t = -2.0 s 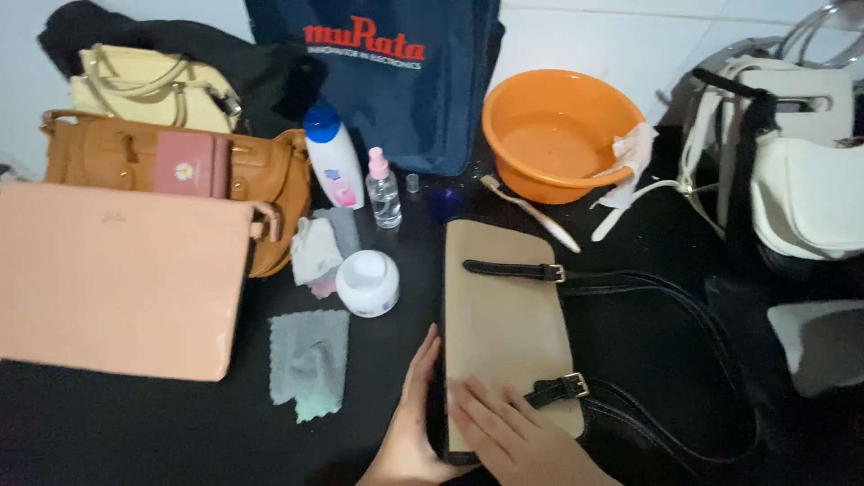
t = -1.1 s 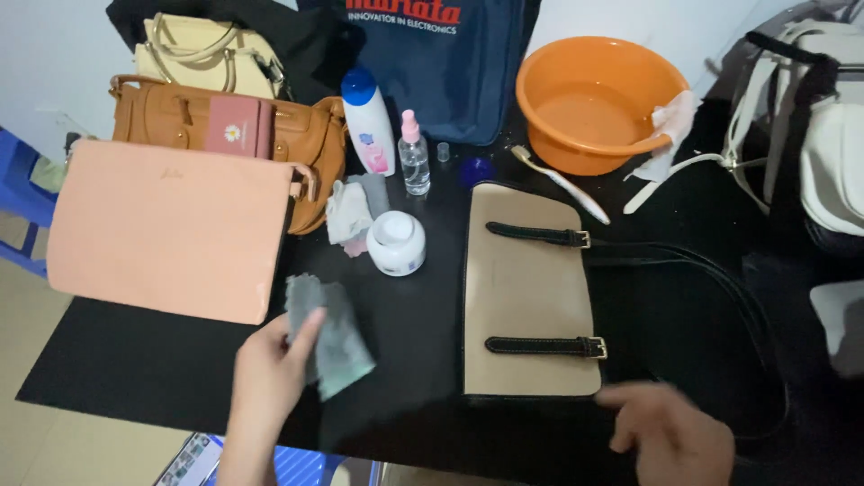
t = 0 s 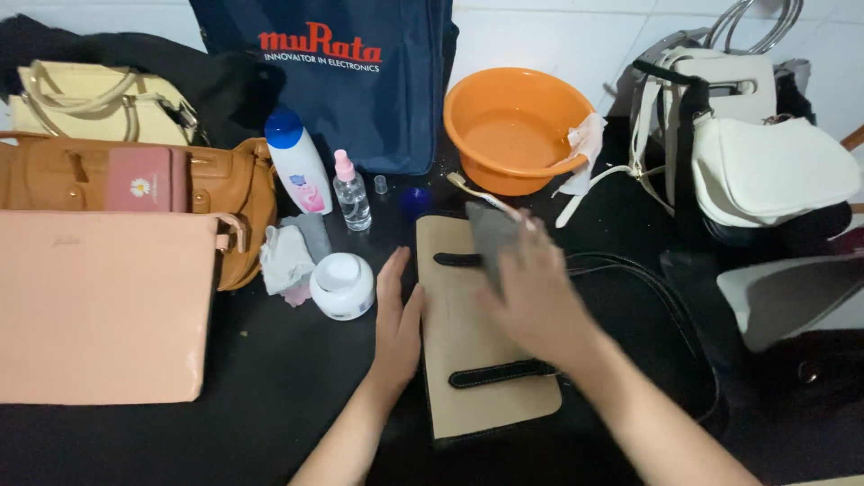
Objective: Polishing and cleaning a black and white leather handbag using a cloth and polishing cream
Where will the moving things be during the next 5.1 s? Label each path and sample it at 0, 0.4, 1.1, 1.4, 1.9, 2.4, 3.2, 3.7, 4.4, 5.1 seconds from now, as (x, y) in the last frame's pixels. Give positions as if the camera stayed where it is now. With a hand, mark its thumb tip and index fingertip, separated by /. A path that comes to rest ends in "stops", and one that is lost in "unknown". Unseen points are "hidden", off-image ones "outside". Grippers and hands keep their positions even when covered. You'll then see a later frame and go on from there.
grey and green cloth: (491, 240) (481, 247) (491, 339) (565, 290) (510, 324) (539, 338) (463, 233) (434, 273) (513, 346) (549, 374)
left hand: (415, 286)/(407, 249) (428, 284)/(407, 248) (407, 281)/(406, 252) (405, 280)/(404, 251) (403, 278)/(402, 250) (408, 278)/(405, 249) (413, 273)/(404, 244) (397, 267)/(401, 253) (400, 274)/(404, 249) (398, 276)/(403, 249)
right hand: (487, 290)/(506, 246) (458, 262)/(456, 228) (499, 367)/(462, 379) (609, 304)/(602, 324) (557, 323)/(571, 274) (545, 314)/(593, 355) (464, 254)/(480, 213) (440, 316)/(411, 282) (520, 397)/(522, 343) (566, 438)/(550, 397)

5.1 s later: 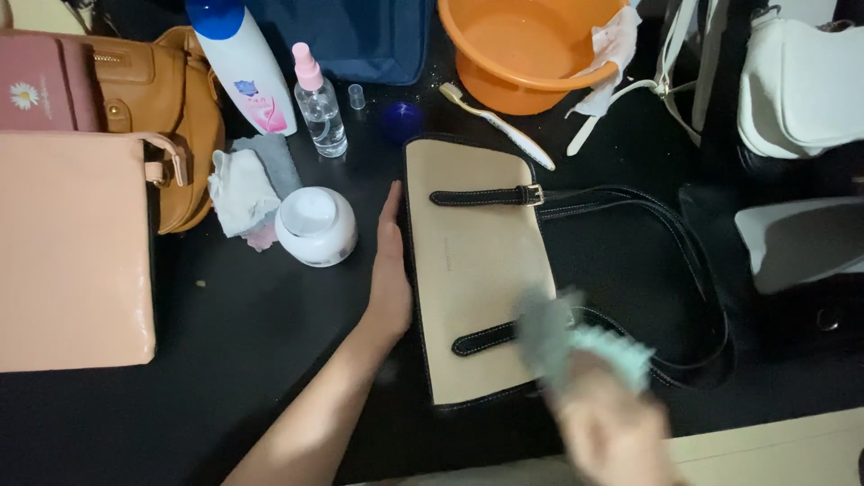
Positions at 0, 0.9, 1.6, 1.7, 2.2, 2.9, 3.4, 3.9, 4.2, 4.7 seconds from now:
beige and black leather handbag: (481, 270) (483, 268) (494, 274) (491, 276) (493, 275) (497, 278) (497, 278) (502, 286) (585, 372) (699, 427)
grey and green cloth: (570, 340) (498, 231) (628, 125) (542, 112) (448, 277) (389, 396) (225, 382) stops
left hand: (388, 224)/(392, 187) (389, 224)/(395, 187) (385, 224)/(398, 188) (386, 226)/(397, 190) (422, 236)/(405, 193) (377, 408)/(372, 365) (234, 338)/(210, 280) (433, 335)/(409, 277) (458, 420)/(473, 356) (544, 422)/(538, 375)
right hand: (577, 401)/(562, 358) (494, 278)/(488, 231) (671, 130)/(655, 111) (555, 139)/(552, 169) (473, 320)/(420, 288) (446, 435)/(441, 330) (575, 381)/(557, 360) (525, 411)/(543, 308) (666, 365)/(632, 310) (819, 318)/(716, 316)

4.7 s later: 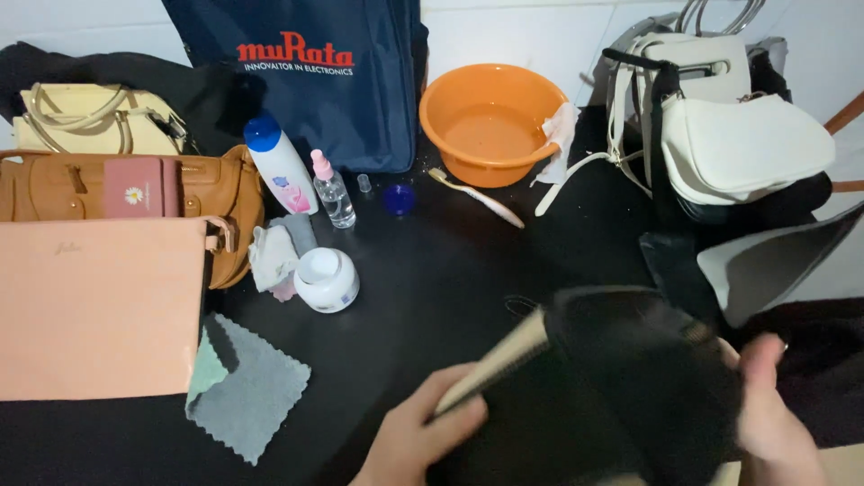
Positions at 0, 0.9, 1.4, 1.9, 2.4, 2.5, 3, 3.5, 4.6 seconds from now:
beige and black leather handbag: (594, 398) (457, 330) (453, 321) stops
white cream jar: (325, 279) (325, 279) (331, 282) (331, 290) (415, 339) (420, 350) (422, 355) (362, 314) (343, 304)
left hand: (479, 404)/(485, 376) (403, 314)/(378, 285) (336, 309)/(292, 286) (362, 304)/(290, 270) (449, 380)/(365, 293) (456, 393)/(373, 302) (463, 388)/(384, 301) (396, 339)/(324, 284) (376, 318)/(316, 285)
right hand: (765, 336)/(683, 345) (705, 262)/(706, 247) (655, 277)/(675, 216) (579, 308)/(581, 267) (450, 316)/(449, 254) (473, 338)/(435, 308) (426, 377)/(421, 327) (519, 279)/(479, 272) (486, 243)/(437, 283)

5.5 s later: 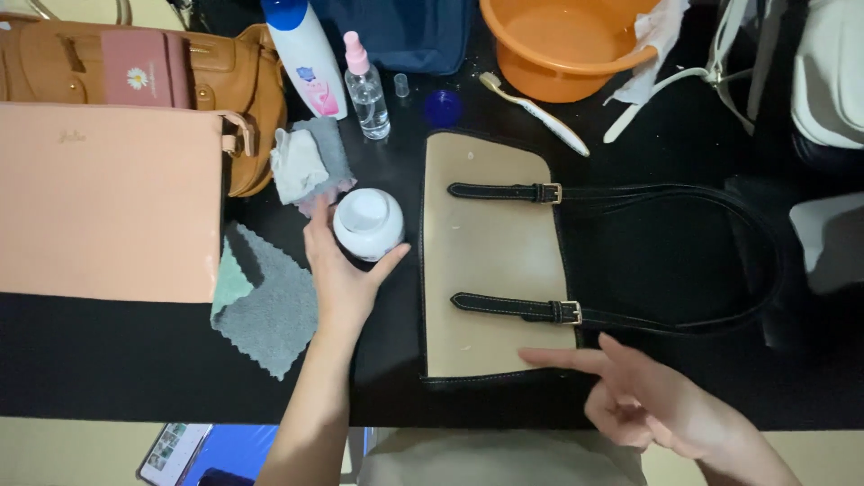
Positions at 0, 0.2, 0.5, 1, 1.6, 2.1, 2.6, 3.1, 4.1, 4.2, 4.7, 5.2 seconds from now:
left hand: (404, 249)/(324, 198) (343, 265)/(285, 230) (476, 399)/(421, 291) (470, 374)/(414, 287) (465, 376)/(411, 287) (466, 375)/(412, 288) (467, 378)/(410, 289) (464, 375)/(409, 288) (470, 375)/(413, 286) (467, 373)/(411, 287) stops
right hand: (602, 338)/(529, 360) (613, 353)/(559, 349) (600, 326)/(583, 368) (539, 241)/(546, 252) (487, 269)/(461, 228) (504, 287)/(489, 233) (455, 196)/(467, 145) (436, 215)/(444, 147) (472, 198)/(518, 175) (441, 213)/(493, 182) (396, 244)/(419, 168) (431, 184)/(419, 133)

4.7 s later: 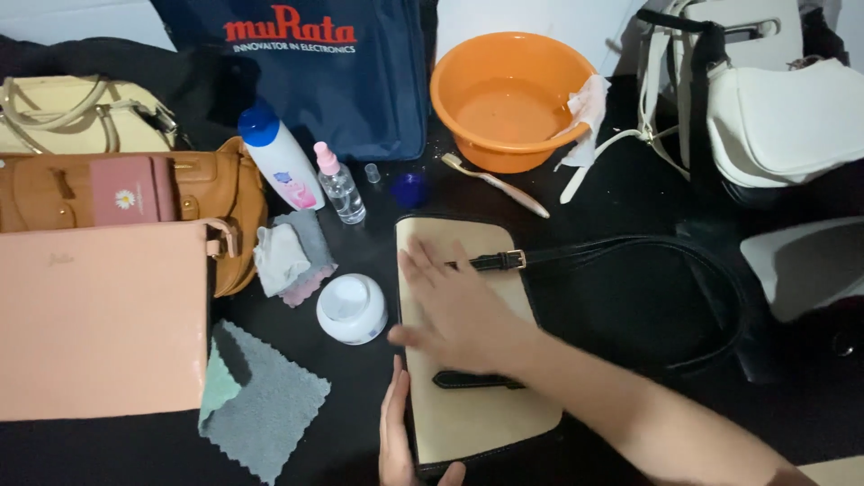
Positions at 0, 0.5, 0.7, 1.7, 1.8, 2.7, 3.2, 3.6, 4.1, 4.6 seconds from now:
right hand: (383, 333)/(398, 253) (410, 268)/(395, 222) (421, 317)/(389, 289) (403, 353)/(418, 264) (437, 339)/(444, 271) (408, 302)/(419, 232) (504, 343)/(475, 295) (492, 331)/(483, 285) (454, 345)/(428, 286) (435, 393)/(401, 320)

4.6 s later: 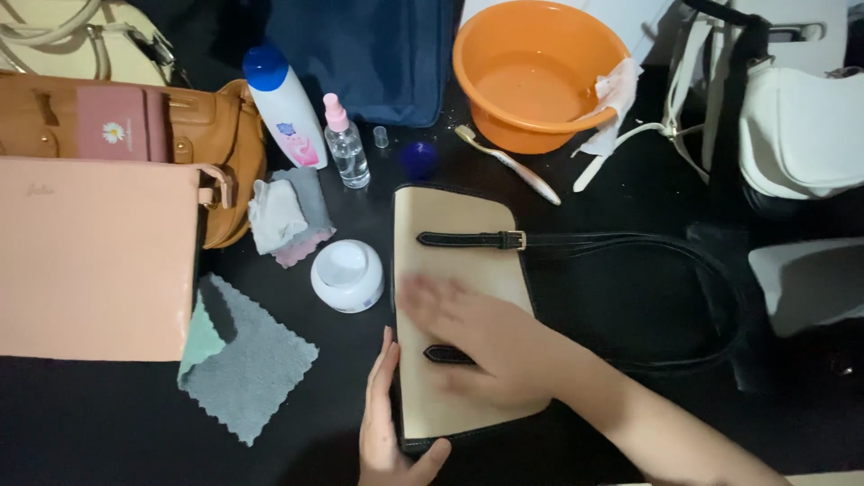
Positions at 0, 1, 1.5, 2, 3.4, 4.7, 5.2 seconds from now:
right hand: (426, 373)/(398, 294) (454, 371)/(436, 295) (494, 337)/(478, 337) (498, 296)/(494, 283) (510, 313)/(500, 279) (501, 398)/(486, 336) (477, 393)/(444, 325)

